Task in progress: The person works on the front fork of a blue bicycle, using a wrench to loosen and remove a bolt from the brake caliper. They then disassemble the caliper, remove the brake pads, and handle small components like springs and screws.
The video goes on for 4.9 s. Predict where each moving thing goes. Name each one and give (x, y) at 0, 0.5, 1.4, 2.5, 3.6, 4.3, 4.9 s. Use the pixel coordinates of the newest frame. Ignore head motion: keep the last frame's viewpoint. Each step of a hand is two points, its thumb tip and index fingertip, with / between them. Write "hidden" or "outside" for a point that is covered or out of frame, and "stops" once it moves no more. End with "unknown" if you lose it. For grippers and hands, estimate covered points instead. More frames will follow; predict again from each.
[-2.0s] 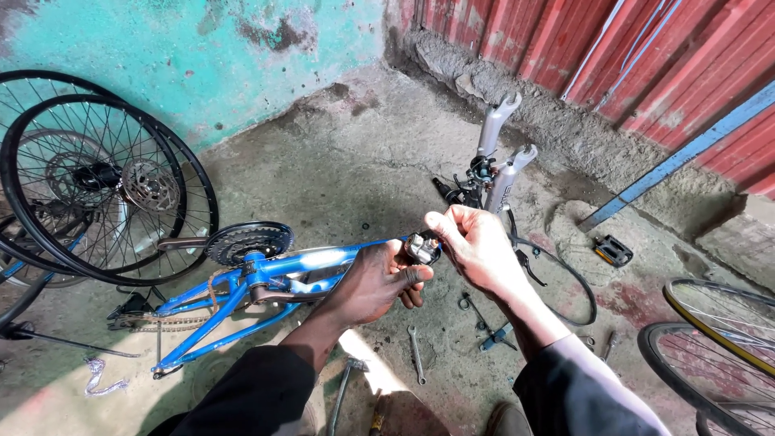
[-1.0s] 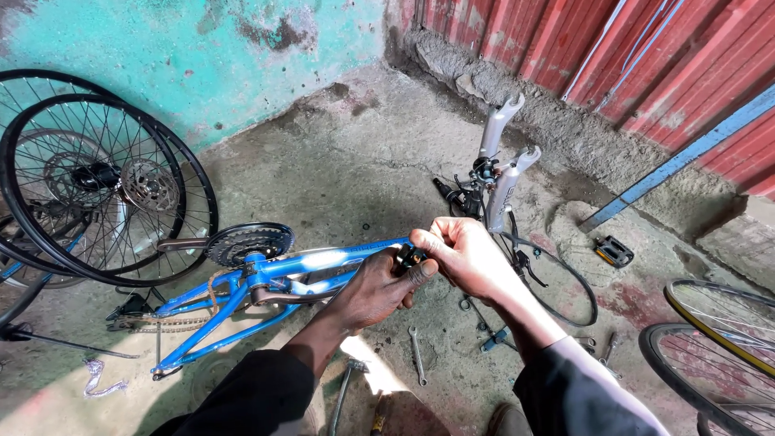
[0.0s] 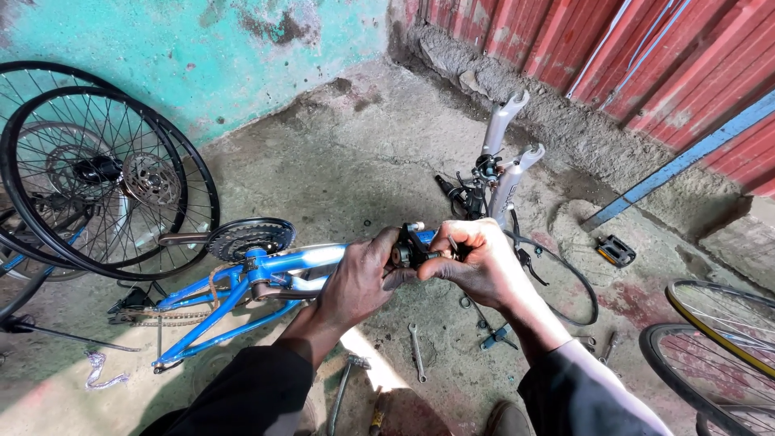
brake caliper: (409, 248) (407, 253) (403, 256) (402, 251) (394, 237) (407, 280) (404, 275)
folding hex key multi-tool: (451, 251) (448, 264) (437, 271) (449, 259) (494, 277) (449, 243) (421, 229)
left hand: (421, 273)/(403, 243) (399, 273)/(408, 228) (417, 284)/(412, 234) (414, 277)/(398, 225) (377, 217)/(397, 218) (433, 253)/(424, 249) (424, 253)/(423, 241)
right hand: (414, 274)/(438, 269) (408, 297)/(435, 281) (400, 300)/(423, 283) (411, 285)/(432, 276) (462, 213)/(456, 226) (475, 196)/(452, 194) (414, 225)/(411, 214)

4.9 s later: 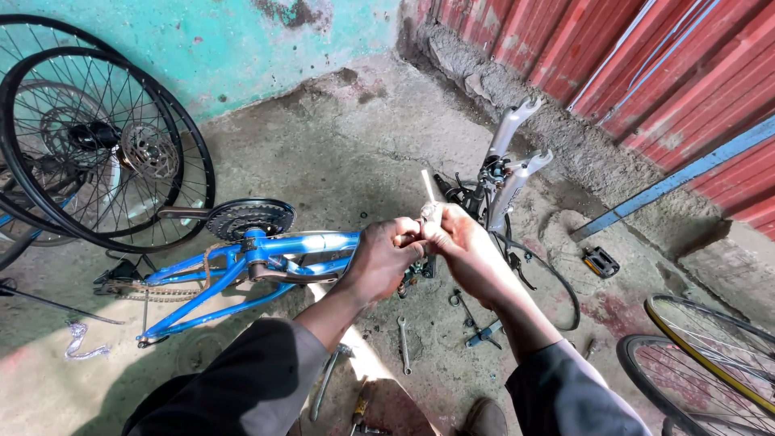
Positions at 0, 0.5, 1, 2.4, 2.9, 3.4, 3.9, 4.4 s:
brake caliper: (409, 269) (404, 267) hidden (359, 260) (360, 238) (350, 241) (335, 240) (344, 243)
folding hex key multi-tool: (431, 224) (427, 224) (453, 287) (426, 312) (408, 310) (383, 315) (367, 322) (376, 330)
left hand: (431, 248)/(431, 237) (417, 230)/(419, 233) (422, 294)/(433, 299) (356, 203)/(373, 226) (340, 202)/(363, 221) (308, 193)/(362, 227) (291, 196)/(348, 233) (305, 196)/(360, 240)
right hand: (426, 219)/(421, 209) (430, 246)/(424, 220) (445, 291)/(440, 272) (435, 263)/(415, 269) (415, 255)/(387, 265) (378, 262)/(372, 285) (366, 269)/(360, 290) (369, 268)/(365, 293)

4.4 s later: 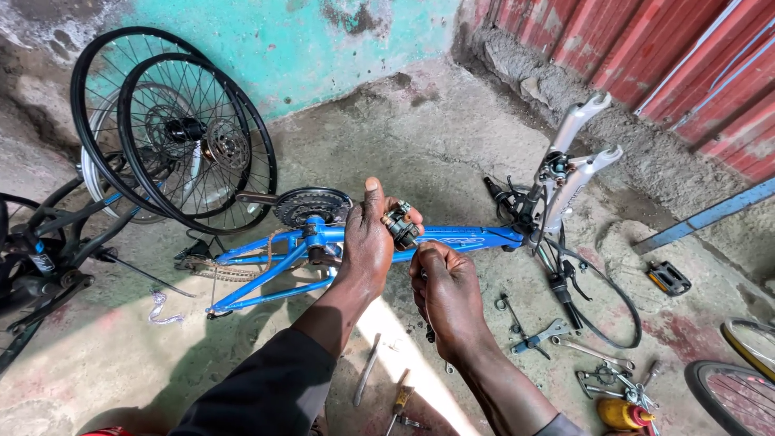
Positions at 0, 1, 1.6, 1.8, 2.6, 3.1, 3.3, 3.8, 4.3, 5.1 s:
brake caliper: (400, 225) (437, 228) (448, 222) (440, 228) (442, 219) (438, 235) (429, 227) (400, 215) (421, 231) (427, 225)
folding hex key multi-tool: (427, 309) (450, 265) (491, 297) (480, 291) (489, 253) (476, 297) (474, 297) (474, 279) (456, 288) (459, 305)
left hand: (367, 180)/(414, 224) (417, 178)/(452, 224) (450, 244)/(449, 190) (430, 216)/(436, 225) (443, 233)/(441, 204) (445, 241)/(453, 220) (420, 208)/(428, 205) (386, 188)/(394, 197) (415, 203)/(426, 216) (426, 220)/(415, 219)
right hand: (422, 250)/(418, 273) (456, 240)/(449, 272) (474, 240)/(479, 261) (464, 246)/(465, 272) (472, 234)/(465, 264) (455, 245)/(457, 275) (463, 238)/(457, 265) (483, 228)/(459, 237) (447, 240)/(440, 266) (456, 243)/(460, 263)

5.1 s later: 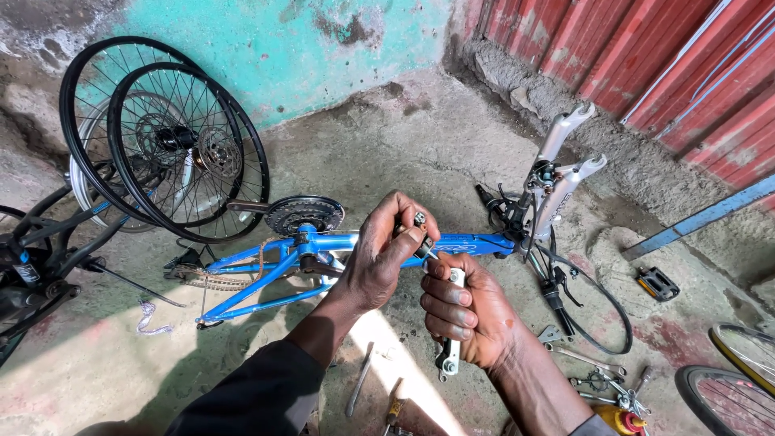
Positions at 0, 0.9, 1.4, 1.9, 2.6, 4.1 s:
brake caliper: (419, 237) (413, 244) (413, 235) (433, 229) (407, 242) (404, 240)
folding hex key multi-tool: (452, 317) (442, 276) (458, 308) (462, 306) (462, 311) (450, 305)
left hand: (417, 233)/(406, 231) (415, 252)/(412, 224) (424, 242)/(425, 214) (422, 256)/(431, 205) (432, 260)/(419, 237) (430, 229)/(420, 241)
right hand: (448, 254)/(452, 275) (435, 262)/(448, 297) (439, 257)/(440, 290) (465, 241)/(470, 271) (443, 257)/(446, 294) (428, 259)/(431, 257)

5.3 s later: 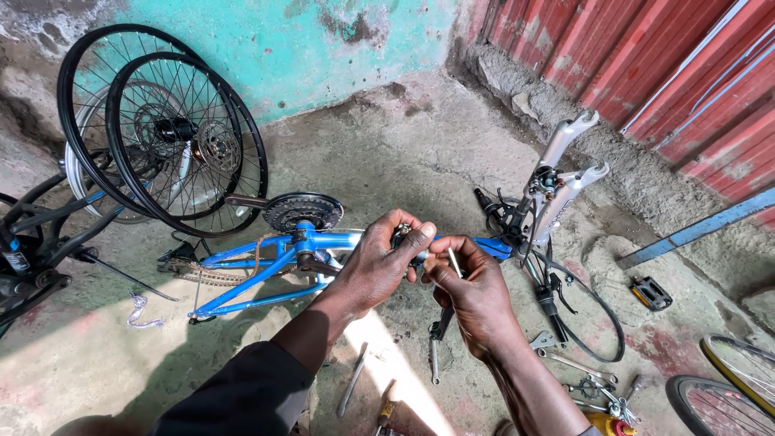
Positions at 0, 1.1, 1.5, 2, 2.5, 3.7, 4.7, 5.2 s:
brake caliper: (408, 242) (411, 244) (409, 240) (411, 254) (408, 244) (406, 241) (411, 259) (407, 253)
folding hex key multi-tool: (449, 303) (440, 316) (437, 319) (448, 293) (443, 322) (435, 324) (449, 311) (454, 307)
left hand: (431, 225)/(425, 240) (433, 225)/(428, 244) (430, 237)/(425, 245) (418, 225)/(421, 239) (425, 232)/(424, 242) (423, 235)/(423, 239) (418, 223)/(432, 233) (412, 220)/(428, 232)

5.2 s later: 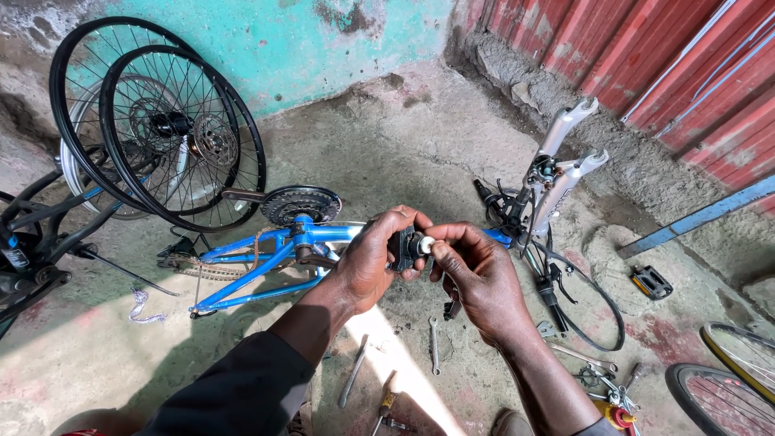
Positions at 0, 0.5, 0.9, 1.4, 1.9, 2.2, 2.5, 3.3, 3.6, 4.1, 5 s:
brake caliper: (406, 247) (404, 244) (400, 240) (401, 242) (398, 224) (405, 229) (406, 230) (410, 248) (410, 242) (411, 242) (435, 247)
folding hex key multi-tool: (453, 300) (447, 303) (458, 271) (432, 303) (438, 310) (439, 310) (439, 311) (449, 301) (451, 303) (440, 313) (605, 307)
small round metal caliper cap: (426, 245) (435, 244) hidden hidden hidden (443, 252) (444, 254) (451, 238) (453, 240) (448, 233) (465, 230)
left hand: (410, 214)/(427, 226) (400, 213)/(422, 224) (394, 206)/(416, 216) (397, 214)/(415, 221) (412, 215)/(417, 220) (415, 216)/(426, 227) (420, 222)/(427, 232) (420, 210)/(429, 224) (446, 241)/(447, 233) (445, 235)/(447, 228) (467, 235)/(465, 231)
right hand: (437, 248)/(431, 238) (437, 246)/(434, 245) (433, 253)/(421, 241) (422, 261)/(414, 243) (437, 249)/(433, 245) (423, 249)/(433, 246) (424, 250)/(432, 249) (465, 232)/(443, 237) (466, 232)/(448, 251) (454, 240)/(445, 248) (635, 223)/(608, 218)

